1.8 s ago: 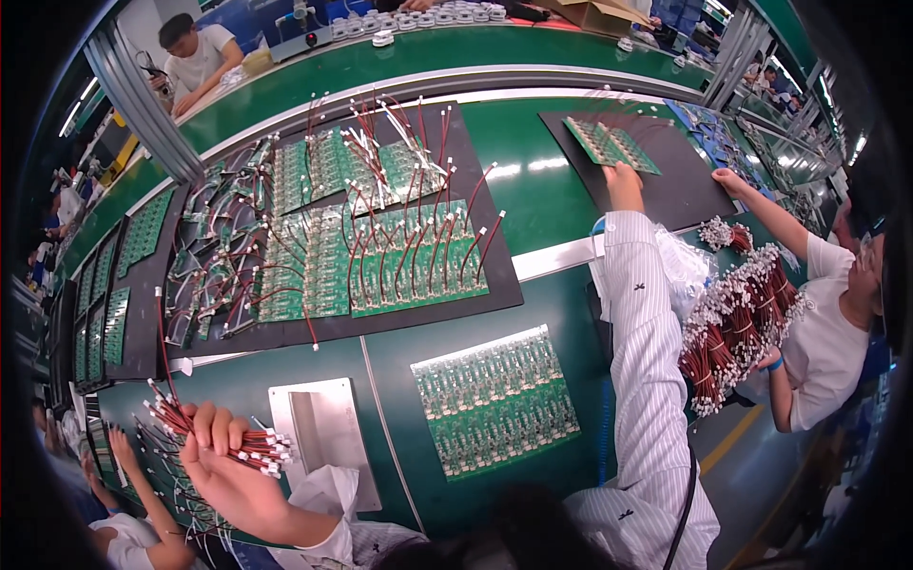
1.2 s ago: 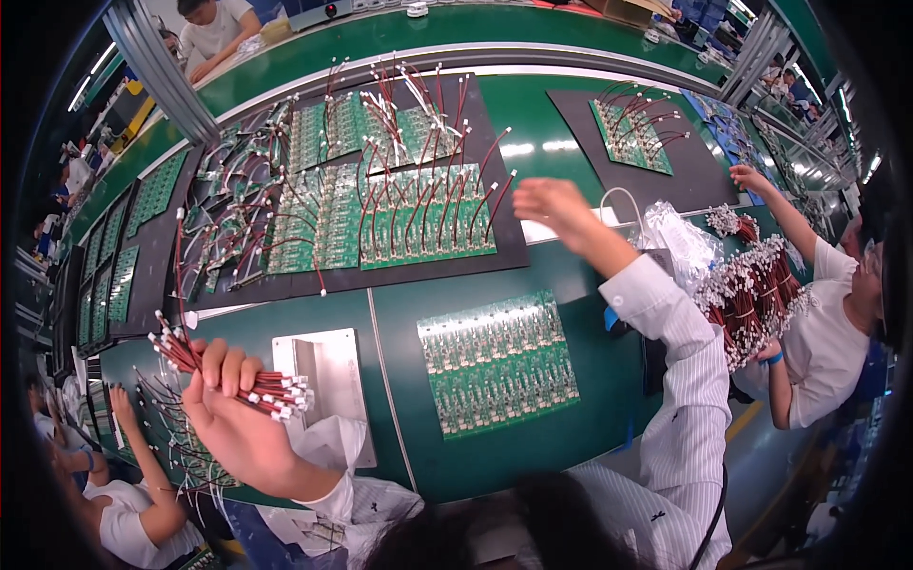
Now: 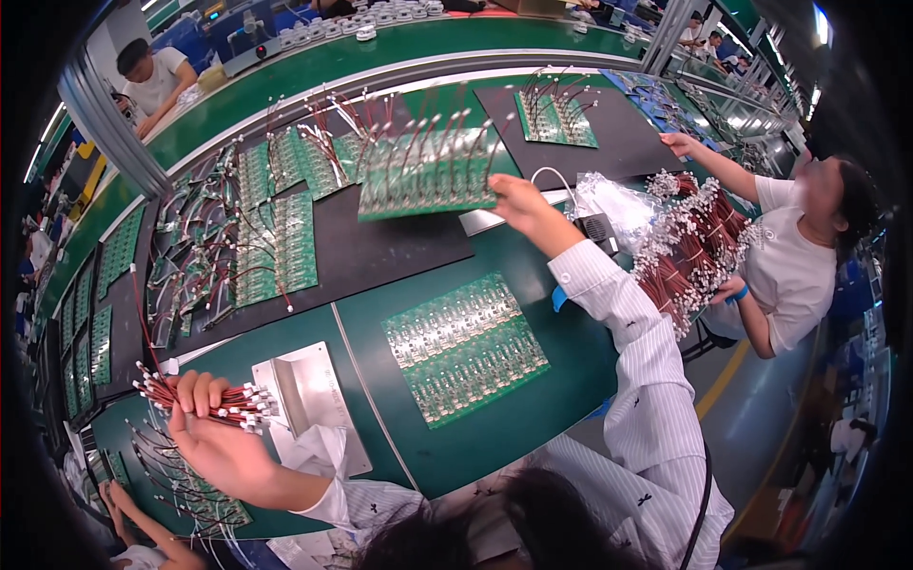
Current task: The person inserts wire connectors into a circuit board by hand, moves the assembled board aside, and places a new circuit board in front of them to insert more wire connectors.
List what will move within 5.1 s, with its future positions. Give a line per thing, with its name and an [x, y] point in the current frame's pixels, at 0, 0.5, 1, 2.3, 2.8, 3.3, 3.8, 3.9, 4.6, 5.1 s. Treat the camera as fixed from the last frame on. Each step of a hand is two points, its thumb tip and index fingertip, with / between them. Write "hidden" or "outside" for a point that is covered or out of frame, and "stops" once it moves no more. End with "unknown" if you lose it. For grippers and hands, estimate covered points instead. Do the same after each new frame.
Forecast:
bundle of red wires with white connectors: [204, 398] [205, 395] [218, 388] [212, 411] [203, 433] [199, 432] [196, 427] [198, 424] [208, 416] [208, 419]
green circuit board with red wires: [428, 174] [576, 142] [572, 147] [560, 94] stops
green circuit board with red and white wires: [334, 157] [334, 157] [334, 157] [334, 157] [334, 157] [334, 157] [334, 157] [334, 157] [444, 120] [469, 123]
black foam mat: [347, 217] [347, 217] [347, 217] [347, 217] [347, 217] [331, 217] [337, 218] [337, 217] [434, 153] [442, 157]
left hand: [180, 402]/[175, 384] [180, 399]/[176, 383] [188, 388]/[186, 374] [181, 411]/[178, 389] [170, 443]/[164, 425] [170, 443]/[163, 428] [172, 436]/[164, 418] [173, 434]/[164, 415] [180, 425]/[178, 414] [179, 428]/[178, 421]
right hand: [490, 180]/[485, 178] [614, 171]/[604, 163] [609, 174]/[599, 166] [640, 158]/[633, 153] [467, 237]/[469, 234] [437, 233]/[442, 231] [424, 222]/[421, 228] [424, 220]/[420, 225] [468, 198]/[468, 200] [459, 208]/[462, 213]

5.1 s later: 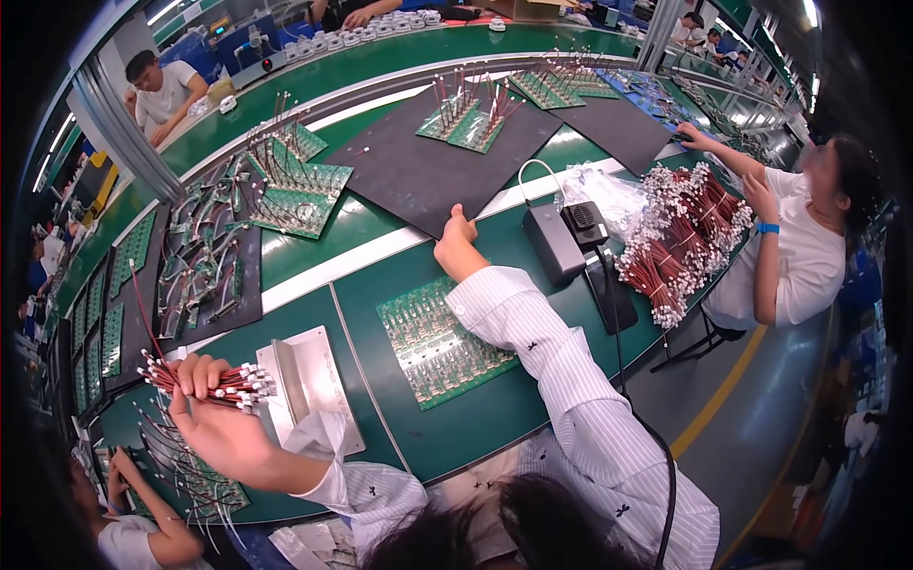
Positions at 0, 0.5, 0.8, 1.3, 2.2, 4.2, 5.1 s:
bundle of red wires with white connectors: [207, 380] [206, 383] [208, 383] [204, 386] [205, 388] [200, 412] [198, 413]
green circuit board with red wires: [300, 197] [300, 197] [300, 197] [300, 197] [295, 207] [365, 212] [365, 212]
green circuit board with red and white wires: [464, 124] [464, 126] [469, 140] [477, 140] stops
black foam mat: [439, 157] [439, 162] [440, 169] [458, 162] [444, 174] stops
left hand: [179, 386]/[178, 380] [179, 387]/[177, 380] [180, 386]/[177, 379] [178, 391]/[173, 380] [181, 390]/[179, 387] [181, 424]/[177, 413] [180, 424]/[177, 413]
right hand: [457, 204]/[461, 210] [431, 219]/[422, 230] [424, 230]/[416, 238] [433, 230]/[421, 237] [319, 211]/[327, 209] [264, 233]/[279, 233] [285, 177]/[288, 179]

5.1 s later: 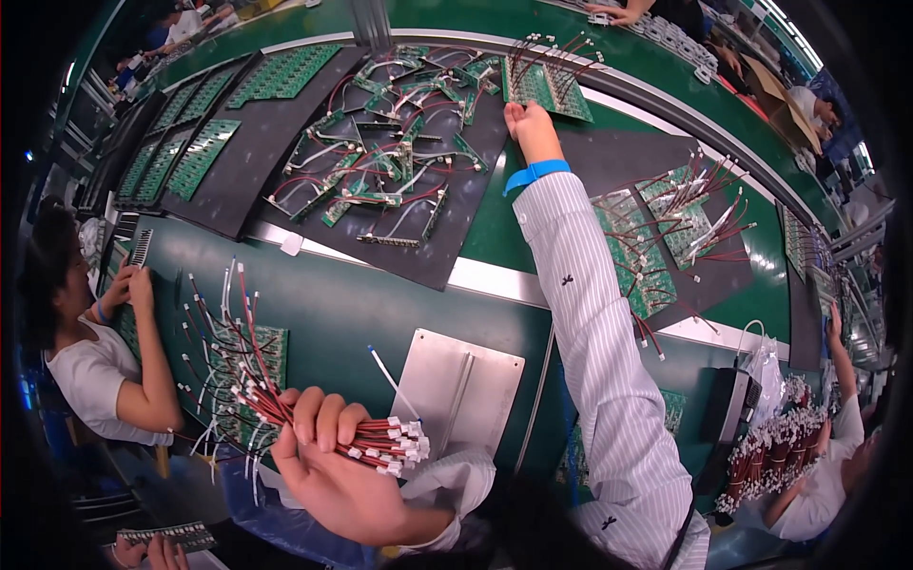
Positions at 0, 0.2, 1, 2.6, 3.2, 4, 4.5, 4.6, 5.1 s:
bundle of red wires with white connectors: [331, 427] [339, 432] [331, 437] [415, 451] [376, 416] [529, 412] [607, 476] [602, 526] [499, 519]
green circuit board with red wires: [546, 90] [552, 87] [552, 56] [746, 262] [818, 306] [809, 316] [813, 330] stops
left hand: [289, 429]/[289, 410] [292, 435]/[293, 414] [286, 440]/[286, 420] [368, 456]/[367, 450] [341, 419]/[337, 398] [519, 400]/[507, 386] [582, 483]/[623, 454] [575, 540]/[613, 517] [520, 509]/[509, 505]
right hand: [532, 119]/[528, 120] [536, 115]/[530, 115] [525, 80]/[527, 71] [725, 267]/[721, 257] [811, 297]/[811, 282] [810, 329]/[802, 328] [819, 266]/[812, 252] [839, 279]/[831, 257] [680, 378]/[668, 365]

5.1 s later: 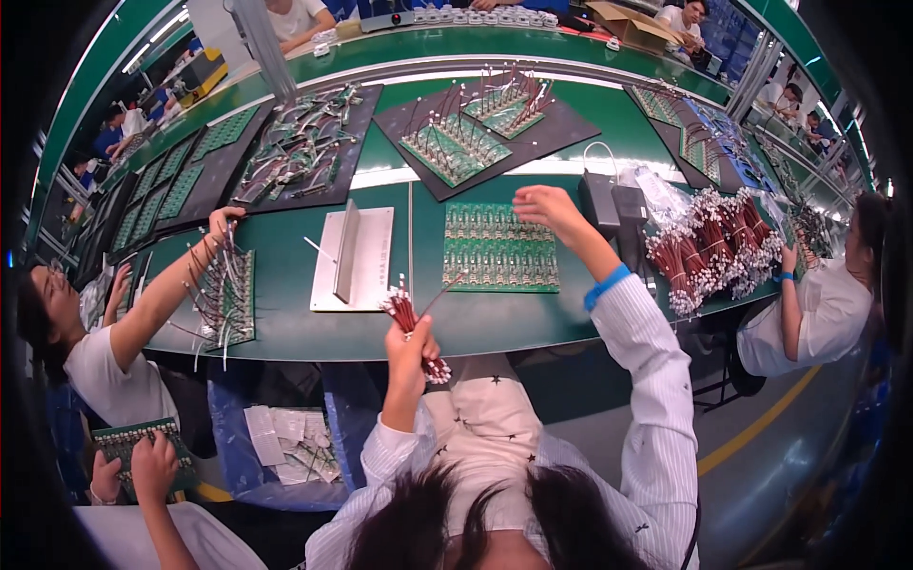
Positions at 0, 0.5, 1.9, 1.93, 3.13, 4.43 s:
bundle of red wires with white connectors: [415, 336] [432, 339] stops
green circuit board with red wires: [455, 148] [455, 148] [455, 148] [455, 148] [389, 128] [379, 113]
green circuit board with red and white wires: [506, 110] [506, 110] [506, 110] [506, 110] [506, 110] [448, 102]
black foam mat: [482, 133] [479, 133] [451, 138] [451, 139] [431, 128] [431, 128]
left hand: [427, 318]/[419, 321] [450, 331]/[440, 337] stops
right hand: [526, 194]/[517, 195] [485, 177]/[481, 179] [544, 161]/[569, 148] [544, 162]/[569, 149] [381, 176]/[391, 158] [456, 148]/[454, 133]

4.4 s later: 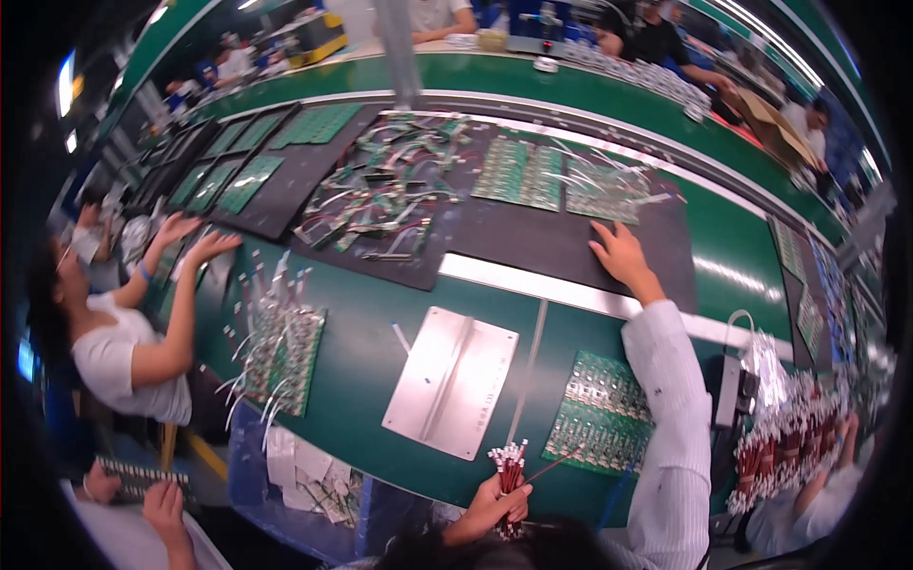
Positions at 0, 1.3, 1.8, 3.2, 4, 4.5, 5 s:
bundle of red wires with white connectors: [509, 487] [508, 458] [515, 454] [516, 453] [587, 398] stops
single red wire with white connectors: hidden hidden hidden hidden [627, 375] [641, 384] [615, 438]
left hand: [528, 487]/[517, 490] [526, 450]/[524, 450] [533, 444]/[529, 448] [538, 443]/[531, 444] [588, 380]/[607, 381] [590, 405]/[608, 380] [592, 399]/[599, 371]
right hand: [595, 245]/[596, 224] [589, 505]/[593, 476] [587, 503]/[598, 471] [590, 470]/[601, 443] [636, 377]/[626, 371] [621, 389]/[618, 382] [610, 419]/[615, 412]

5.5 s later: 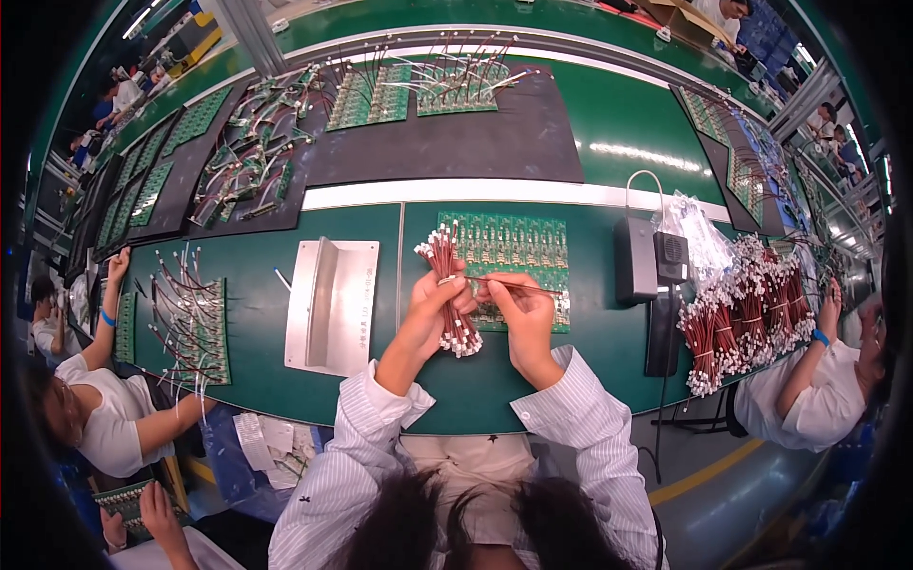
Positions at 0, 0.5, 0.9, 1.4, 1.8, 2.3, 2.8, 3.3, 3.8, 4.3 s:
bundle of red wires with white connectors: [449, 288] [418, 277] [395, 273] [393, 271] [411, 272] [413, 272] [411, 274] [410, 276] [393, 273] [435, 313]
single red wire with white connectors: [514, 285] [483, 267] [443, 271] [503, 295] [479, 225] [460, 237] [443, 251] [439, 254] [442, 235] hidden
left hand: [459, 279]/[465, 266] [426, 261]/[428, 262] [397, 256]/[405, 255] [403, 251]/[412, 252] [422, 251]/[427, 245] [422, 251]/[428, 243] [418, 252]/[426, 247] [416, 253]/[424, 249] [387, 250]/[403, 266] [432, 292]/[444, 298]
right hand: [494, 286]/[491, 278] [513, 272]/[506, 268] [490, 295]/[485, 292] [483, 303]/[481, 299] [457, 248]/[459, 246] [452, 252]/[454, 251] [452, 258]/[452, 253] [451, 260]/[448, 254] [445, 281]/[450, 274] [438, 289]/[450, 299]

